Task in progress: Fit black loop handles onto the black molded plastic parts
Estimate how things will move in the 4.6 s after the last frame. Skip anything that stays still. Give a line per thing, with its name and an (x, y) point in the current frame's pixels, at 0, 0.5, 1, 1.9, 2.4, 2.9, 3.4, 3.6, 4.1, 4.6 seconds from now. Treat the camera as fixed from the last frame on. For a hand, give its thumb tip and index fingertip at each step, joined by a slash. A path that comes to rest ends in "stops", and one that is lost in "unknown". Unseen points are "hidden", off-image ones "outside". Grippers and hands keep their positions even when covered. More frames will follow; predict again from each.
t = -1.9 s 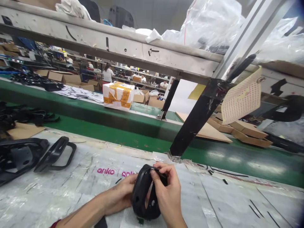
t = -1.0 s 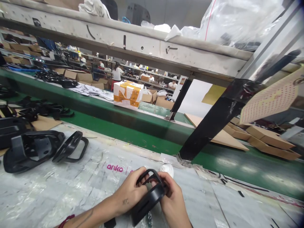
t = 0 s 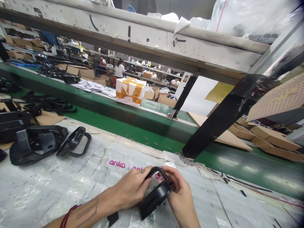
black molded plastic part with loop handle: (155, 195) (155, 203) (154, 204) (156, 200) (161, 198) (154, 201) (162, 194) (167, 190) (162, 187) (158, 196)
left hand: (151, 178)/(157, 175) (159, 181)/(160, 180) (157, 176)/(157, 180) (160, 177)/(157, 177) (165, 184)/(163, 174) (154, 179)/(157, 178) (166, 187)/(163, 170) (163, 189)/(159, 188) (149, 175)/(147, 185) (152, 175)/(157, 174)
right hand: (159, 177)/(161, 170) (155, 186)/(157, 178) (159, 185)/(159, 176) (167, 170)/(159, 171) (168, 168)/(161, 170) (164, 172)/(159, 172) (175, 171)/(169, 168) (180, 172)/(175, 169) (171, 176)/(174, 167) (167, 182)/(166, 173)

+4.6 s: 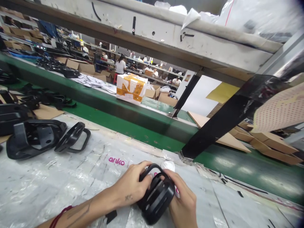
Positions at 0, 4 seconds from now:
black molded plastic part with loop handle: (157, 195) (176, 192)
left hand: (152, 173)/(156, 173) (158, 209)/(179, 213)
right hand: (167, 182)/(166, 172) (187, 202)/(173, 202)

